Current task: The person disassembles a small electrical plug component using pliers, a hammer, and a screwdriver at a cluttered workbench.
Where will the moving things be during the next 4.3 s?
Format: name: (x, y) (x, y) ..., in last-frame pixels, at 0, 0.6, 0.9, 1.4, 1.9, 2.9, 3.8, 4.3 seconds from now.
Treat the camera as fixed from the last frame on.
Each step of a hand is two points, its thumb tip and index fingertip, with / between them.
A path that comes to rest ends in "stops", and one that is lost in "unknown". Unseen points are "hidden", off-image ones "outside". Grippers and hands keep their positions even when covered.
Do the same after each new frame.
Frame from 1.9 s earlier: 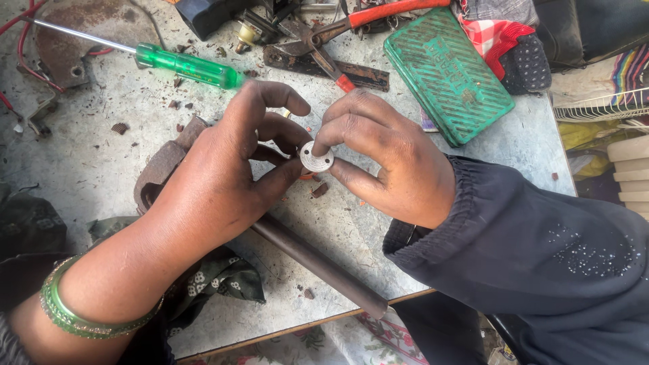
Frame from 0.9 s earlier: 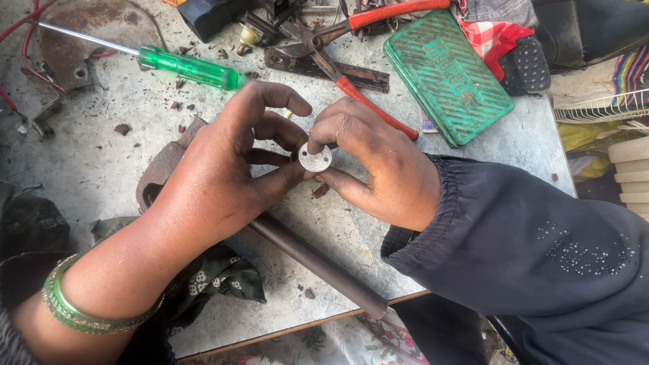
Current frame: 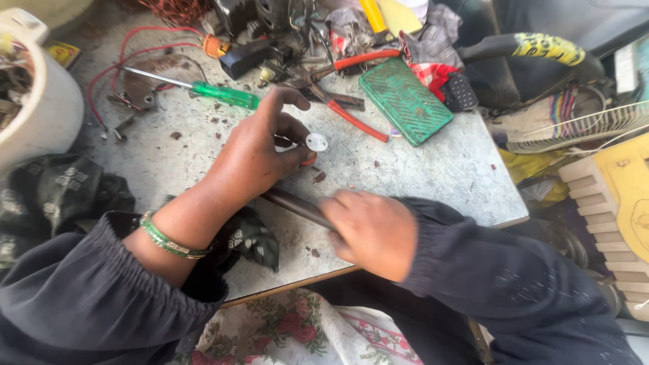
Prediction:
round silver metal cap with two holes: (316, 142) (287, 103) (270, 93) (274, 103) stops
orange cylindrical plug body: (309, 158) (284, 126) (274, 117) (274, 123) (281, 123) (284, 124) hidden hidden
rusty claw hammer: (284, 199) (368, 189) (371, 186) (334, 175) (334, 175) (334, 175) (334, 175) (359, 144)
left hand: (313, 157)/(302, 107) (289, 119)/(276, 84) (274, 106)/(253, 77) (274, 114)/(259, 78) (275, 124)/(268, 82) (286, 126)/(278, 93) (283, 120)/(268, 79) (279, 121)/(265, 83)
right hand: (331, 237)/(324, 208) (416, 210)/(409, 185) (404, 198)/(399, 169) (282, 115)/(267, 101) (293, 114)/(288, 104) (295, 124)/(295, 115) (331, 171)/(326, 131) (375, 160)/(365, 132)

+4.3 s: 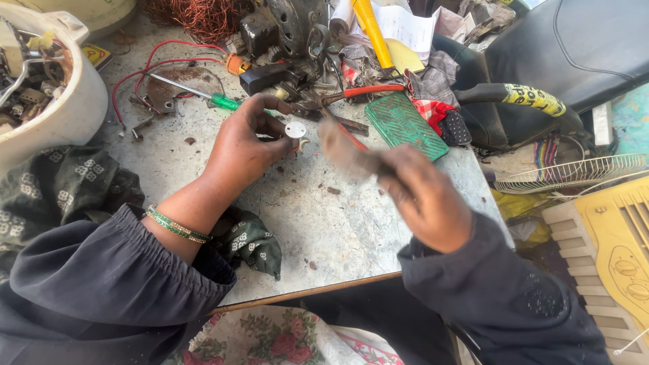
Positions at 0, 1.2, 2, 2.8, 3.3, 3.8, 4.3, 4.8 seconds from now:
round silver metal cap with two holes: (295, 130) (297, 126) (289, 115) (291, 130) (277, 122) (271, 134) (271, 139) (272, 143)
orange cylindrical plug body: hidden (295, 145) (293, 148) (293, 146) (292, 146) (304, 133) (294, 133) (284, 115)
rusty claw hammer: (370, 162) (343, 159) (353, 156) stops
red-handled cutting pliers: (337, 105) (337, 105) (337, 105) (337, 105) (337, 105) (337, 105) (336, 109) (347, 84)
left hand: (294, 144)/(284, 110) (292, 136)/(296, 119) (288, 128)/(290, 101) (297, 145)/(292, 120) (285, 134)/(282, 114) (298, 146)/(303, 118) (294, 152)/(296, 121) (291, 135)/(284, 100)
right hand: (383, 180)/(374, 154) (352, 177)/(336, 147) (294, 162)/(304, 137) (288, 162)/(303, 136) (289, 161)/(299, 131) (312, 145)/(315, 122) (362, 101)/(351, 87) (382, 84)/(377, 65)

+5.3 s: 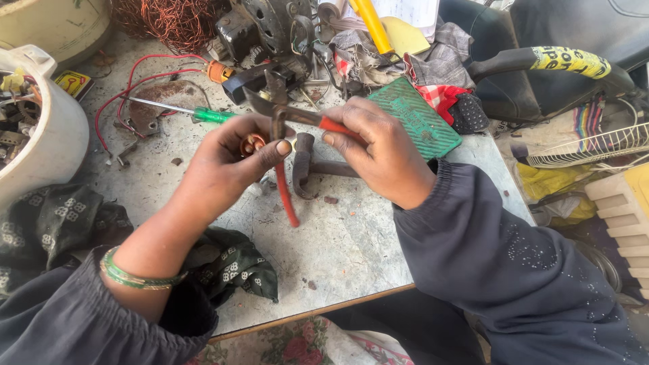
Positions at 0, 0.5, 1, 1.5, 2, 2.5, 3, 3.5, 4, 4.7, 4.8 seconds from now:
orange cylindrical plug body: (253, 146) (257, 153) (244, 99) (249, 114) (249, 119) (261, 132) (259, 127) (262, 140) (259, 137) (248, 139) (247, 136)
red-handled cutting pliers: (297, 130) (304, 157) (314, 125) (327, 123) (333, 131) (343, 129) (336, 138) (337, 144) (336, 148) (323, 167) (323, 166)
left hand: (281, 147)/(281, 130) (287, 162)/(292, 155) (261, 125)/(244, 67) (264, 138)/(257, 87) (264, 142)/(258, 94) (272, 155)/(268, 109) (273, 149)/(271, 98) (267, 160)/(276, 112) (261, 151)/(272, 109) (262, 148)/(258, 107) (264, 149)/(257, 103)
right hand: (327, 139)/(324, 113) (381, 217)/(289, 142) (345, 170)/(351, 83) (362, 144)/(359, 84) (381, 162)/(370, 101) (390, 178)/(385, 97) (378, 158)/(369, 102) (385, 179)/(368, 109) (376, 173)/(367, 116) (372, 210)/(335, 155) (365, 211)/(333, 155)

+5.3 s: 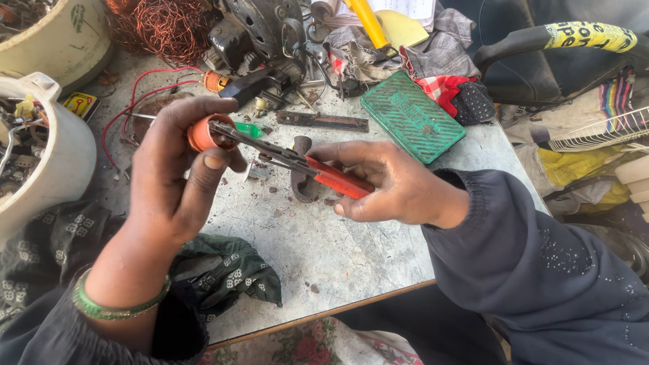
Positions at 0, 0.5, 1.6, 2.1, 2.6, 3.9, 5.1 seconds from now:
orange cylindrical plug body: (212, 134) (202, 153) (199, 153) (208, 158) (206, 159) (208, 169) (220, 166)
red-handled cutting pliers: (301, 165) (289, 186) (287, 185) (291, 189) (288, 182) (311, 160) (304, 169)
left hand: (220, 150)/(219, 107) (176, 159)/(212, 137) (178, 150)/(210, 133) (210, 149)/(220, 136) (173, 140)/(213, 149) (163, 129)/(215, 153) (187, 134)/(220, 154)
right hand: (343, 212)/(312, 158) (333, 237)/(299, 177) (331, 240)/(303, 178) (330, 241)/(305, 190) (335, 227)/(317, 160) (354, 164)/(348, 121) (342, 201)/(331, 141)

